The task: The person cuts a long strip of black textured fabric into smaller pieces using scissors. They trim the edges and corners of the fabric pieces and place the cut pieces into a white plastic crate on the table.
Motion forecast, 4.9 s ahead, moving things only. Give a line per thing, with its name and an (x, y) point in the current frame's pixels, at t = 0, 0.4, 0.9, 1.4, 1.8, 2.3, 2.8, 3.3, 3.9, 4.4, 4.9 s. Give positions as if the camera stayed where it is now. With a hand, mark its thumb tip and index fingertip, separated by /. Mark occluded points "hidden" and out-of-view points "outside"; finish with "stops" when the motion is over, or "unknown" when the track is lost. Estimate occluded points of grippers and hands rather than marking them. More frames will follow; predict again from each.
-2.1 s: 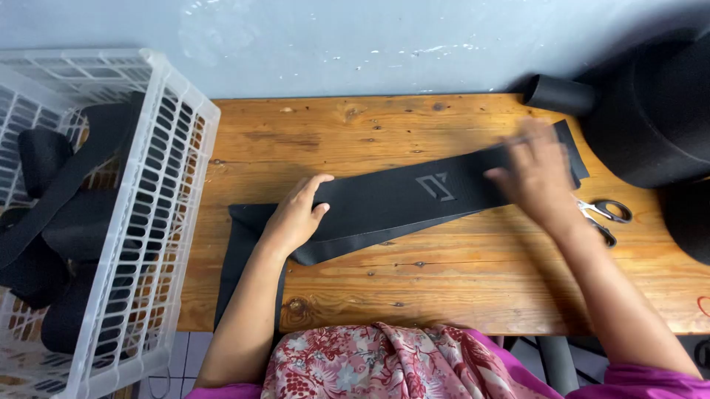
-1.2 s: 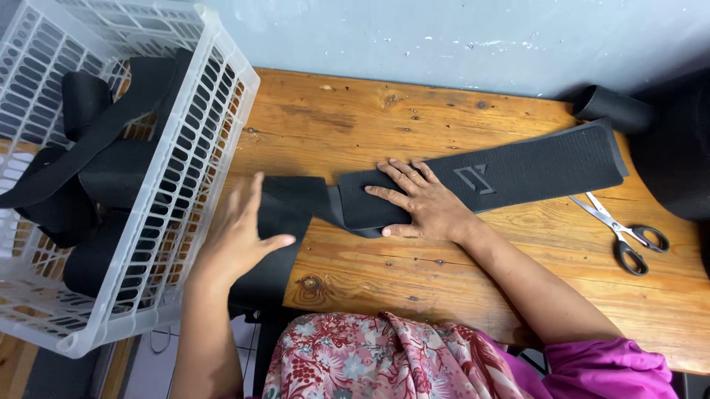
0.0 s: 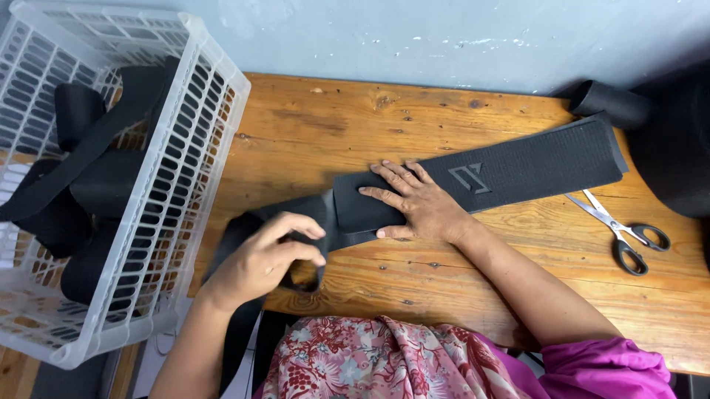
long black fabric strip: (261, 224) (297, 244) (288, 251) (295, 224) (282, 220) (281, 232) (286, 92) (273, 299) (261, 250) (251, 285) (252, 289)
left hand: (304, 243)/(318, 263) (317, 271)/(272, 188) (275, 367)/(286, 295) (262, 248)/(250, 209) (273, 254)/(240, 207) (247, 247)/(249, 205) (207, 128)/(219, 116) outside/(246, 321) (274, 301)/(261, 271) (322, 201)/(320, 200) (318, 198)/(316, 195)

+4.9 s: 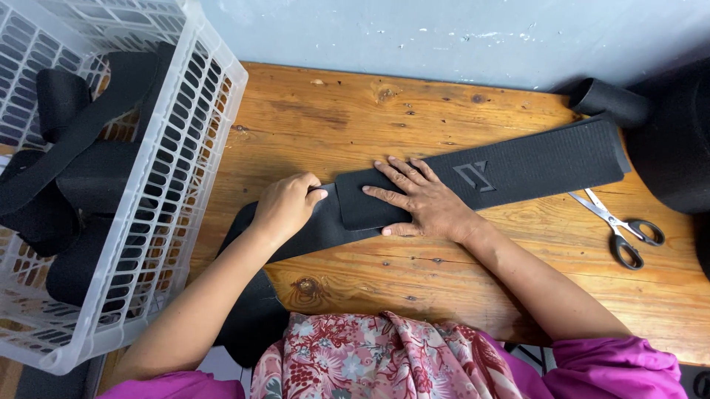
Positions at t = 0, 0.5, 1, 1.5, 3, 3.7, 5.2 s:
black fabric strip with logo: (478, 176) (478, 178) (468, 187) (452, 182) (456, 188) (455, 188) (447, 194)
long black fabric strip: (255, 288) (256, 282) (276, 247) (272, 245) (272, 236) (273, 233) (273, 226)
left hand: (320, 194)/(317, 191) (337, 183)/(333, 186) (337, 191)/(331, 186) (320, 193)/(314, 189) (328, 192)/(317, 182) (325, 189)/(314, 177) (319, 183)/(309, 177)
right hand: (381, 235)/(367, 189) (383, 241)/(365, 195) (425, 205)/(424, 164) (560, 165)/(599, 137) (600, 166)/(589, 169) (604, 167)/(598, 166) (604, 187)/(599, 183)

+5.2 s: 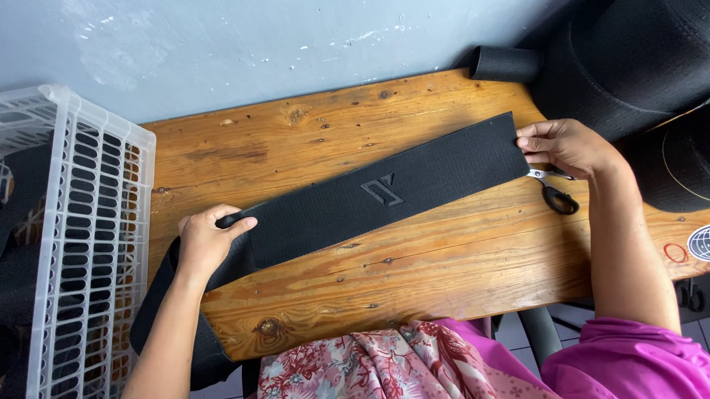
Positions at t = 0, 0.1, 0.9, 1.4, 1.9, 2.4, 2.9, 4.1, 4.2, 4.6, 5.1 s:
black fabric strip with logo: (384, 191) (384, 190) (386, 189) (386, 189) (384, 187) (404, 178) (415, 176) (448, 192) (453, 193) stops
long black fabric strip: (216, 277) (217, 277) (218, 274) (218, 274) (218, 272) (232, 264) (244, 257) (212, 283) (216, 283) (214, 290) (212, 282)
black-handled scissors: (539, 174) (539, 174) (539, 174) (539, 174) (539, 174) (539, 174) (539, 174) (573, 251) (534, 253) (344, 204) (338, 207)
left hand: (254, 219)/(244, 216) (253, 218)/(242, 214) (255, 216)/(242, 210) (254, 214)/(244, 210) (252, 213)/(242, 209) (274, 203)/(265, 200) (286, 197)/(278, 199) (318, 207)/(308, 207) (323, 207)/(314, 208) (327, 209)/(318, 206) (327, 213)/(322, 209)
right hand: (522, 142)/(517, 139) (519, 146)/(519, 140) (516, 143)/(515, 144) (515, 146)/(515, 144) (513, 144)/(513, 146) (531, 137)/(530, 131) (544, 139)/(550, 131) (591, 297)/(569, 278) (534, 306)/(520, 288) (341, 225)/(340, 226) (334, 232)/(341, 233)

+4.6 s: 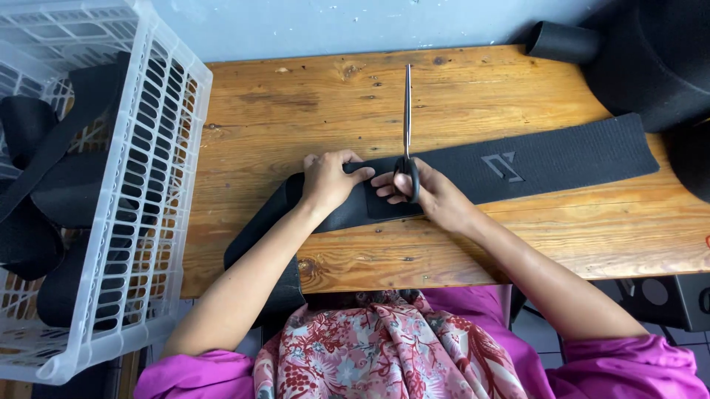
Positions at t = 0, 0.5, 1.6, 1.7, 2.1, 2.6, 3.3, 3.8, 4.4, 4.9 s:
black fabric strip with logo: (505, 167) (502, 167) (515, 173) (515, 174) (514, 176) stops
long black fabric strip: (255, 233) (254, 224) (277, 287) (277, 288) (280, 286) (283, 286) stops
black-handled scissors: (407, 150) (397, 157) (429, 227) (434, 260) (437, 294) (412, 278) (401, 271) stops
left hand: (372, 169)/(363, 166) (372, 172)/(366, 169) (378, 186)/(378, 177) (378, 188)/(378, 178) (381, 189)/(376, 174) (382, 185)/(380, 173) (381, 190)/(381, 177) stops
right hand: (395, 175)/(390, 180) (383, 185)/(387, 191) (425, 258)/(427, 275) (437, 279)/(441, 309) (456, 321)/(457, 350) (422, 296)/(427, 330) (400, 291)/(404, 319) (400, 287)/(402, 318) (404, 290)/(404, 315) (407, 293)/(408, 317)

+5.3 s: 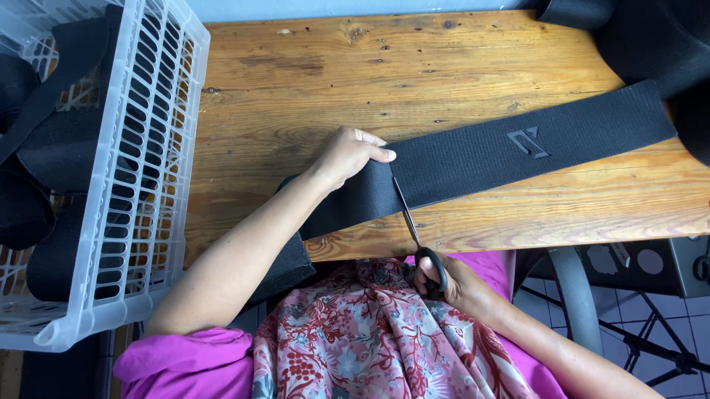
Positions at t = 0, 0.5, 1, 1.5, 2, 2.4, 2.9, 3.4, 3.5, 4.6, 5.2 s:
black-handled scissors: (416, 238) (414, 232) (414, 229) (414, 227) (415, 230) (415, 229) (414, 228) (411, 221) (411, 221) (409, 218) (406, 211)
left hand: (393, 156)/(391, 147) (394, 158)/(391, 148) (396, 159)/(392, 149) (396, 162)/(393, 152) (396, 163)/(395, 155) (393, 156)/(393, 152) (390, 154)/(392, 148) (391, 154)/(393, 147) (391, 154)/(392, 147) (380, 163)/(382, 162) (384, 165)/(386, 163)
right hand: (419, 261)/(418, 286) (416, 252)/(418, 279) (419, 250)/(419, 277) (419, 248)/(420, 274) (418, 248)/(422, 273) (418, 249)/(422, 273) (419, 247)/(422, 274) (419, 237)/(416, 267) (419, 237)/(416, 267) (411, 237)/(412, 265) (409, 228)/(406, 256)

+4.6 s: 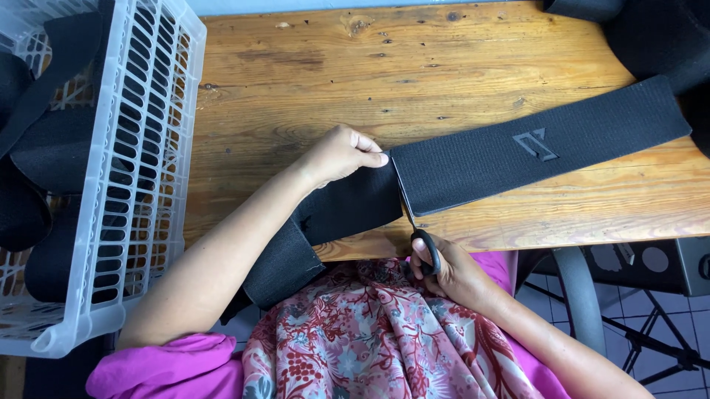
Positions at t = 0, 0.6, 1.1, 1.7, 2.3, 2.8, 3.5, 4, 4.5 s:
long black fabric strip: (288, 257) (288, 258) (287, 258) (287, 259) (288, 260) (287, 262) (285, 203) (328, 147) (338, 104)
black-handled scissors: (412, 219) (409, 212) (406, 207) (405, 209) (404, 204) (403, 205) (509, 139) outside outside
left hand: (383, 163)/(385, 161) (387, 164)/(389, 162) (386, 163)/(387, 161) (386, 163)/(388, 161) (387, 167)/(389, 164) (387, 168)/(390, 167) (365, 47)/(361, 54) (369, 63)/outside (311, 198)/(286, 195)
right hand: (414, 239)/(415, 267) (412, 229)/(409, 258) (406, 225)/(407, 252) (403, 228)/(408, 254) (404, 219)/(406, 247) (400, 221)/(402, 250) (463, 184)/(464, 177) outside outside

